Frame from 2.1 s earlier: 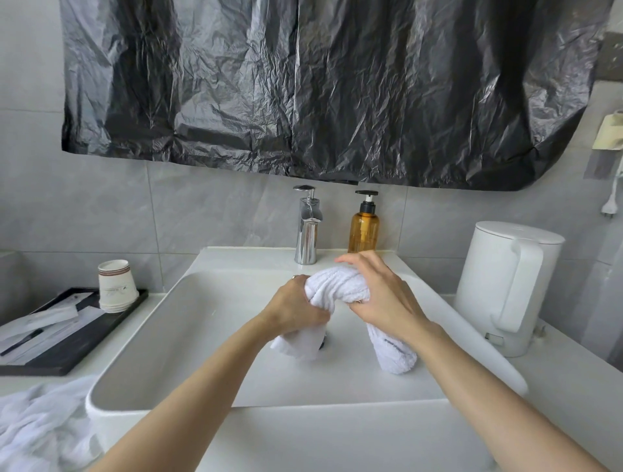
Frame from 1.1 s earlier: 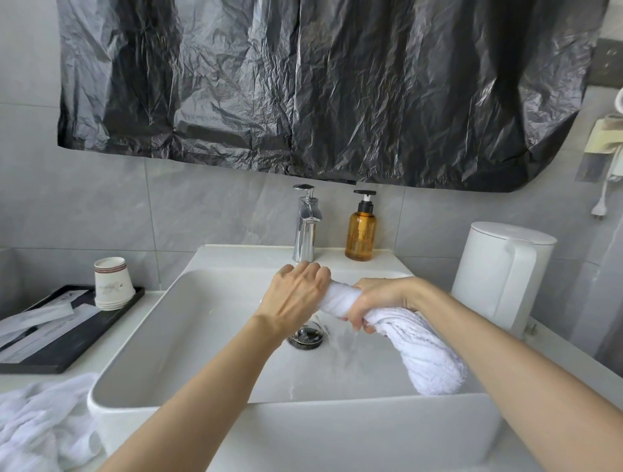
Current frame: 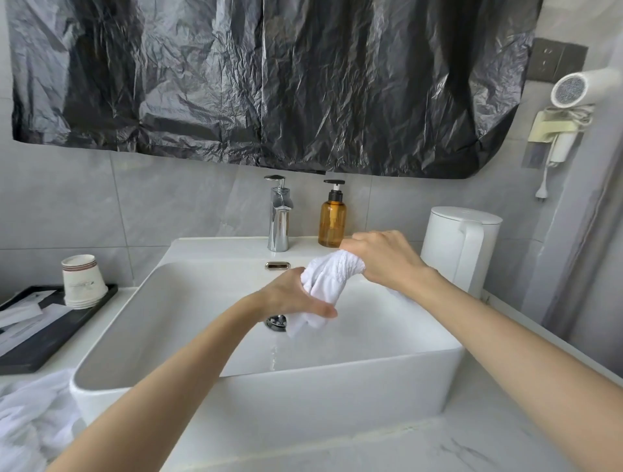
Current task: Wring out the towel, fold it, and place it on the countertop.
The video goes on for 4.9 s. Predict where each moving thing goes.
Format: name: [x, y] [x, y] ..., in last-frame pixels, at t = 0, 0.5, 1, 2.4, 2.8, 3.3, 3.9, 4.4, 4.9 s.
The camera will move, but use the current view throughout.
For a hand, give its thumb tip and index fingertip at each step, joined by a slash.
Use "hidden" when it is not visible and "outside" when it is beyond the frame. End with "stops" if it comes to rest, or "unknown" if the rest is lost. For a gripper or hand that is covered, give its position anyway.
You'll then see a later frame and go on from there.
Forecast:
white towel with orange lettering: [336, 270] [337, 289] [342, 278] [461, 219] [595, 369] [619, 366] outside outside [605, 416]
left hand: [336, 315]/[322, 289] [301, 300]/[303, 275] [309, 301]/[298, 273] [413, 224]/[396, 204] [556, 299]/[522, 289] [554, 298]/[533, 267] [589, 293]/[556, 262] outside/[611, 202] [576, 258]/[568, 258]
right hand: [367, 254]/[346, 249] [361, 305]/[361, 292] [360, 298]/[363, 281] [457, 229]/[462, 203] [593, 368]/[572, 322] outside outside outside outside

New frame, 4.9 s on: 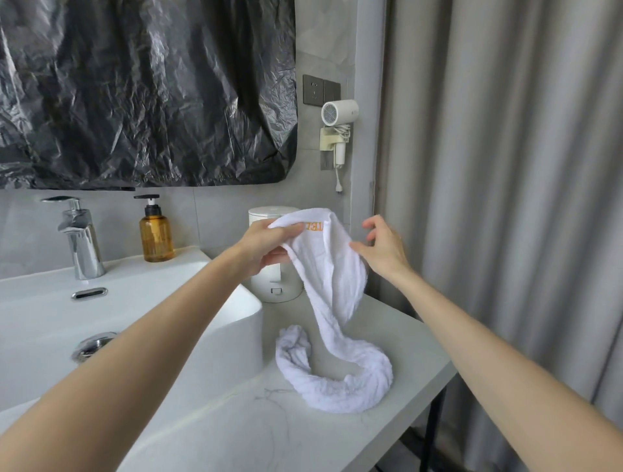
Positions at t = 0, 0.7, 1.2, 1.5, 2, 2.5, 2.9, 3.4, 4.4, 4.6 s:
white towel with orange lettering: [333, 326] [324, 306] [357, 226] [363, 250] [338, 278] [355, 254] [360, 334] [370, 338] [359, 349] [358, 350]
left hand: [304, 228]/[303, 229] [255, 189]/[249, 188] [257, 204]/[250, 204] [334, 206]/[326, 201] [310, 205]/[308, 213] [296, 217]/[298, 220] [307, 285]/[311, 259] [305, 277]/[299, 287] [315, 282]/[319, 287] [315, 287]/[316, 293]
right hand: [353, 241]/[361, 233] [356, 305]/[370, 316] [382, 180]/[392, 183] [355, 197]/[367, 195] [360, 250]/[355, 230] [392, 233]/[384, 231] [401, 283]/[401, 273] [377, 320]/[386, 312] [320, 281]/[328, 279] [314, 283]/[327, 283]

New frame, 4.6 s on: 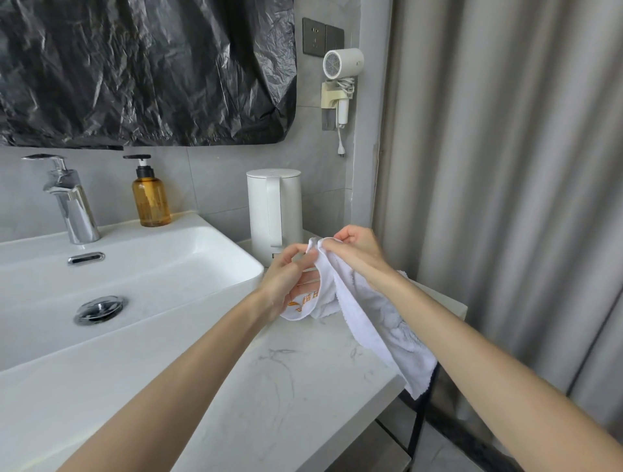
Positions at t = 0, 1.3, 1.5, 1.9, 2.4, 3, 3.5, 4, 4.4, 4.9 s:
white towel with orange lettering: [362, 311] [318, 255] [327, 210] [337, 222] [331, 181] [359, 270] [346, 261] [343, 248] [341, 262] [351, 279]
left hand: [318, 250]/[319, 255] [266, 132]/[279, 136] [237, 120]/[250, 120] [226, 134]/[239, 141] [229, 116]/[240, 126] [260, 154]/[267, 161] [268, 169]/[272, 181] [247, 163]/[251, 173] [238, 184]/[230, 189] [333, 163]/[329, 170]
right hand: [318, 244]/[330, 245] [383, 234]/[402, 241] [419, 157]/[419, 158] [426, 131]/[407, 146] [417, 122]/[431, 128] [424, 129]/[438, 151] [429, 190]/[429, 189] [419, 177]/[431, 168] [412, 185]/[417, 182] [358, 155]/[370, 159]

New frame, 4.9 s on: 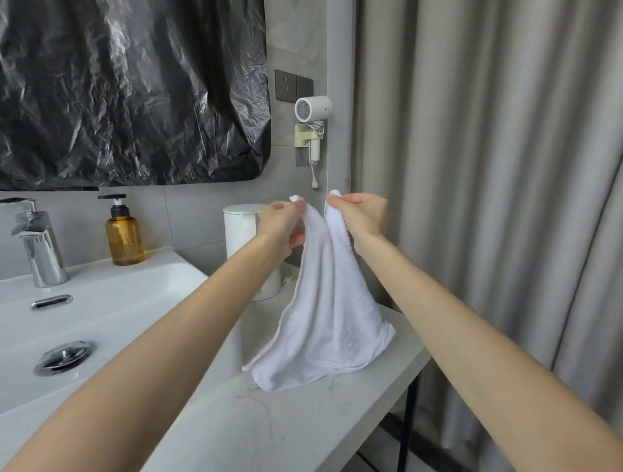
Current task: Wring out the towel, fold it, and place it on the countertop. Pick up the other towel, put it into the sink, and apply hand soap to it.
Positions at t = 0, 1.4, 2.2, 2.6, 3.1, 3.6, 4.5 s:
white towel with orange lettering: [323, 311] [314, 235] [333, 319] [329, 336] [318, 335] [325, 316] [325, 316]
left hand: [304, 203]/[301, 209] [309, 182]/[303, 182] [306, 293]/[296, 305] [311, 309]/[306, 304] [308, 327]/[290, 308] [116, 396]/[117, 379] unknown
right hand: [326, 195]/[337, 199] [362, 176]/[361, 172] [359, 277]/[353, 274] [326, 301]/[316, 294] [319, 302]/[313, 290] [178, 340]/[167, 340] outside

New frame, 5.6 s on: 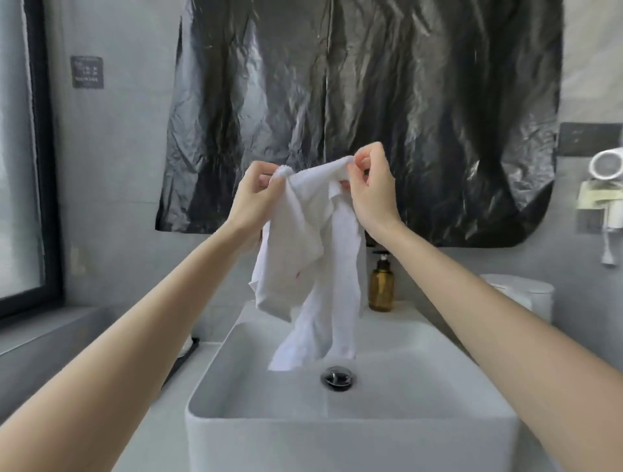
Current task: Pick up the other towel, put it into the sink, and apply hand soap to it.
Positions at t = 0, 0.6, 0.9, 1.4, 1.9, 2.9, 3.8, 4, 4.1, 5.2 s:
white towel with orange lettering: [310, 258] [372, 377] [362, 390] [364, 337] [356, 329] [355, 368] [346, 389] [344, 391] [343, 391] [352, 382]
amber soap pump bottle: [382, 287] [382, 287] [382, 287] [382, 287] [382, 287] [382, 286] [364, 347] [360, 352] [362, 353] [400, 335]
left hand: [285, 169]/[285, 177] [320, 341]/[314, 334] [331, 410]/[328, 382] [269, 262]/[273, 257] [269, 230]/[272, 235] [319, 304]/[316, 307] [308, 314]/[310, 314] [315, 318]/[318, 323] [323, 320]/[326, 327] [301, 307]/[299, 312]
right hand: [353, 159]/[354, 164] [409, 319]/[409, 315] [392, 395]/[394, 360] [447, 273]/[431, 275] [456, 241]/[439, 244] [366, 286]/[393, 255] [349, 342]/[351, 294] [345, 352]/[343, 305] [348, 352]/[348, 305] [388, 334]/[387, 285]

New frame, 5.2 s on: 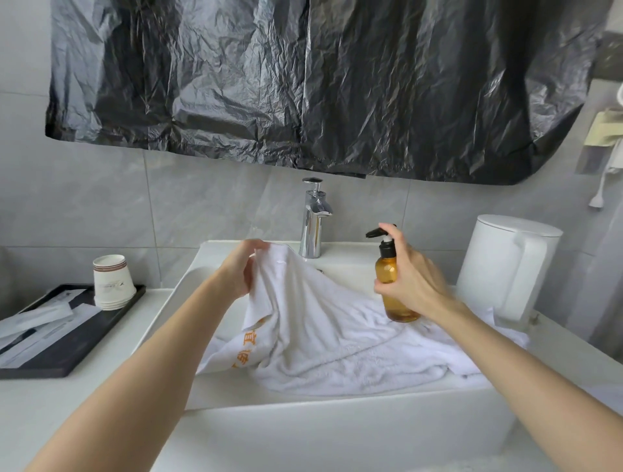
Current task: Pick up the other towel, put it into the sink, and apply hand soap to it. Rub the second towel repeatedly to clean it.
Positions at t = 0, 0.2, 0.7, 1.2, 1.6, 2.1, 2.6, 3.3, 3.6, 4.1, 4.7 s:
white towel with orange lettering: [336, 341] [337, 338] [337, 342] [337, 342] [347, 344] [336, 343] [338, 343] [340, 347] [344, 352] [349, 354] [349, 349]
amber soap pump bottle: [394, 284] [412, 297] [411, 300] [416, 288] [388, 231] [366, 228] stops
left hand: [271, 250]/[269, 256] [270, 252]/[269, 259] [274, 255]/[275, 261] [278, 255]/[279, 261] [288, 251]/[289, 256] [291, 252]/[296, 252] [293, 249]/[301, 254] [291, 228]/[316, 246] [297, 232]/[315, 253] [301, 237]/[316, 255] [304, 236]/[319, 254]
right hand: [379, 282]/[383, 224] [401, 304]/[389, 249] [399, 304]/[388, 253] [399, 289]/[405, 230] [367, 225]/[399, 176] [349, 221]/[380, 181] [321, 235]/[311, 251] [313, 236]/[323, 261] [317, 230]/[316, 256] [312, 232]/[317, 257] [319, 227]/[320, 253]

